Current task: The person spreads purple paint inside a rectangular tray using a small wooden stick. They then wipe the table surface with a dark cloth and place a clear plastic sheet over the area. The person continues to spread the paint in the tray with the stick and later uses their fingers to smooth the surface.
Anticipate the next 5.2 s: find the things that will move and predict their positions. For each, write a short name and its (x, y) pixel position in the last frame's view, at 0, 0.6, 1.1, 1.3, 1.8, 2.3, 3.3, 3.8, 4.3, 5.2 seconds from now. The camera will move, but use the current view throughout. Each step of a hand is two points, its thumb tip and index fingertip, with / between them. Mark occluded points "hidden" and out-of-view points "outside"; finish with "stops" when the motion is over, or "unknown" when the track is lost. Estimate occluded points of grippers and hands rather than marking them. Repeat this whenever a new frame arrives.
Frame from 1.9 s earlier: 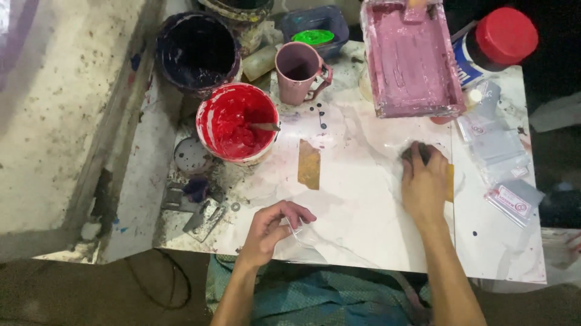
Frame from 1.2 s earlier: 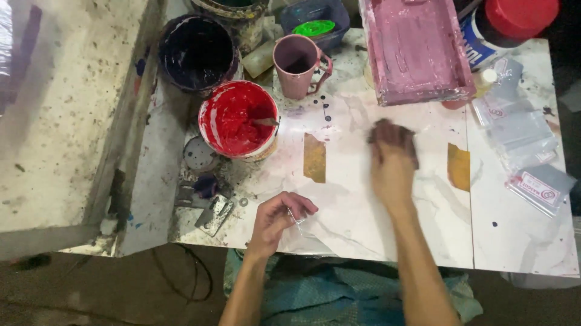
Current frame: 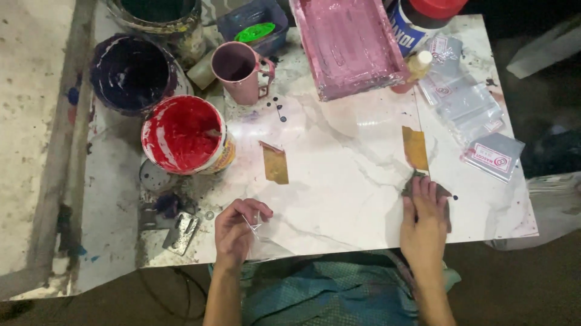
dark cloth rag: (428, 195) (395, 193) (324, 119) (327, 170) (421, 197) (485, 211) stops
clear plastic sheet: (261, 235) (253, 238) (257, 233) (255, 230) (256, 235) (263, 231) (340, 178) (345, 171) (343, 168) (346, 178)
left hand: (251, 229)/(252, 224) (242, 222)/(242, 219) (247, 221)/(247, 217) (245, 221)/(246, 217) (247, 224)/(248, 221) (257, 205)/(258, 202) (278, 183)/(277, 159) (282, 181)/(283, 165) (287, 156)/(285, 141) (280, 206)/(283, 200)
right hand: (402, 200)/(411, 178) (369, 203)/(371, 180) (306, 131)/(299, 107) (313, 187)/(302, 162) (404, 211)/(405, 183) (397, 231)/(414, 202) (395, 181)/(413, 158) (400, 164)/(415, 142) (402, 159)/(412, 143) (424, 196)/(413, 189)

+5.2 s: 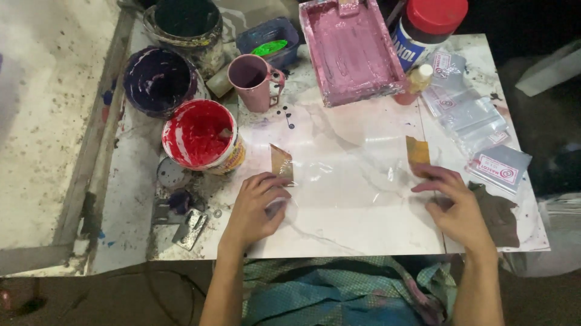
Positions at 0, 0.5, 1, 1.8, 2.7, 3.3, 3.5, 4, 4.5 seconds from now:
clear plastic sheet: (350, 182) (355, 182) (356, 175) (344, 171) (318, 171) stops
pink paint-covered rectangular tray frame: (350, 51) (350, 51) (350, 51) (350, 51) (350, 51) (350, 51) (350, 51) (346, 56) (320, 173)
left hand: (285, 206)/(288, 200) (294, 191)/(291, 167) (295, 190)/(287, 165) (303, 193)/(291, 162) (287, 170)/(288, 154) (279, 162)/(281, 143) (286, 167)/(288, 151) (280, 166)/(281, 147) (253, 163)/(260, 145)
right hand: (427, 201)/(416, 194) (409, 189)/(410, 171) (408, 177)/(414, 164) (413, 178)/(419, 155) (427, 98)/(409, 106) (416, 81)/(391, 92) (409, 75)/(394, 89) (406, 102)/(395, 113) (372, 217)/(360, 218)

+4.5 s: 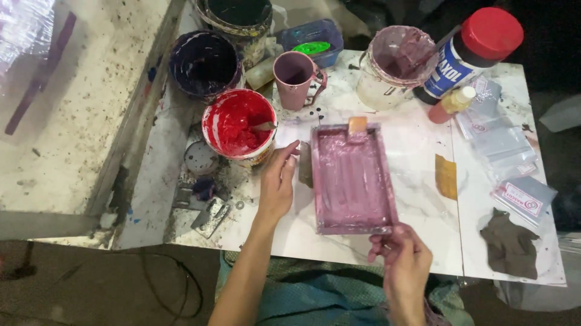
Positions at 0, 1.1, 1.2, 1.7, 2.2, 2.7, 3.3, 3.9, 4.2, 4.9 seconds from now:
pink paint-covered rectangular tray frame: (353, 178) (360, 185) (350, 182) (326, 181) (325, 180) (323, 181) (321, 180) stops
small wooden squeegee: (358, 129) (358, 129) (358, 129) (358, 129) (358, 129) (358, 129) (358, 129) (310, 146) (305, 165) (296, 185)
left hand: (290, 159)/(297, 142) (344, 244)/(323, 195) (336, 243)/(314, 194) (307, 235)/(292, 188) (310, 235)/(285, 185) (336, 242)/(288, 181) (332, 235)/(287, 179) stops
right hand: (400, 229)/(387, 228) (395, 239)/(391, 229) (385, 238)/(381, 226) (354, 235)/(363, 216) (352, 232)/(362, 215) (362, 182)/(372, 165) (357, 170)/(360, 155) (338, 156)/(338, 146) (343, 181)/(329, 170) (330, 192)/(322, 183)

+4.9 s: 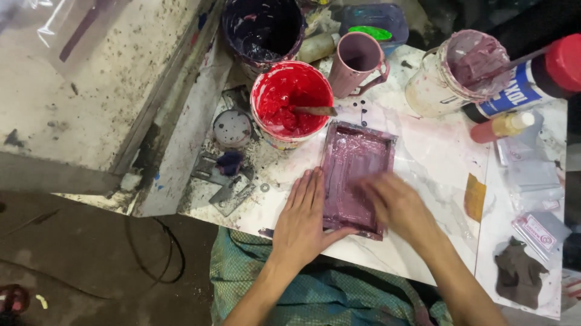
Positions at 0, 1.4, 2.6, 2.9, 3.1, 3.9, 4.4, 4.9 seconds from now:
small wooden squeegee: (361, 186) (357, 172) (356, 200) (374, 165) (366, 184) (378, 157) (386, 157) (399, 130)
right hand: (365, 193)/(358, 182) (361, 185)/(354, 175) (356, 202)/(349, 197) (372, 172)/(369, 165) (365, 194)/(361, 187) (378, 159)/(378, 152) (385, 158)/(387, 152) (413, 142)/(423, 111)

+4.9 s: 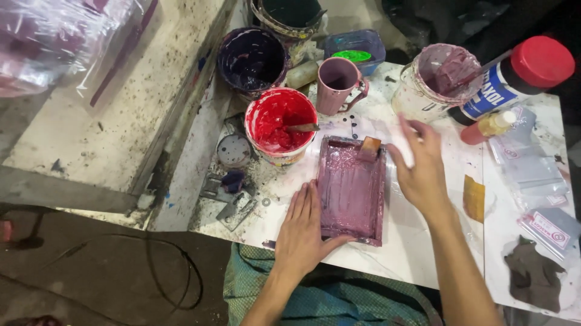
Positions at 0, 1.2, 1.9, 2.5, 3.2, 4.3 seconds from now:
pink paint-covered rectangular tray frame: (351, 190) (334, 172) (395, 200) (390, 199) (390, 198) (380, 196)
small wooden squeegee: (369, 149) (369, 149) (369, 149) (369, 149) (421, 155) (381, 201)
left hand: (356, 241)/(312, 184) (309, 197)/(314, 199) (362, 213)/(355, 197) (361, 215)/(354, 197) (399, 253)/(362, 195) (394, 252)/(354, 195)
right hand: (393, 146)/(398, 118) (437, 173)/(432, 149) (428, 233)/(429, 215) (420, 231)/(422, 214) (416, 161)/(417, 141) (395, 217)/(385, 200)

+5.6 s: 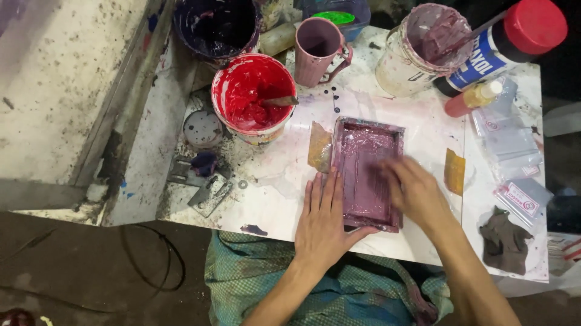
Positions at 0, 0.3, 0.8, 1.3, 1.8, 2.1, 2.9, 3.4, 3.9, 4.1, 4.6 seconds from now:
small wooden squeegee: (381, 168) (370, 205) (365, 168) (360, 157) (373, 153) (369, 203) (385, 168) (383, 199) (373, 209) (383, 171) (392, 145)
right hand: (384, 178)/(377, 167) (379, 206)/(369, 196) (377, 178)/(363, 169) (363, 172)/(357, 159) (377, 164)/(373, 150) (380, 214)/(366, 195) (390, 178)/(383, 167) (392, 205)/(381, 196) (379, 212)/(370, 202) (389, 179)/(385, 167) (388, 153)/(388, 144)

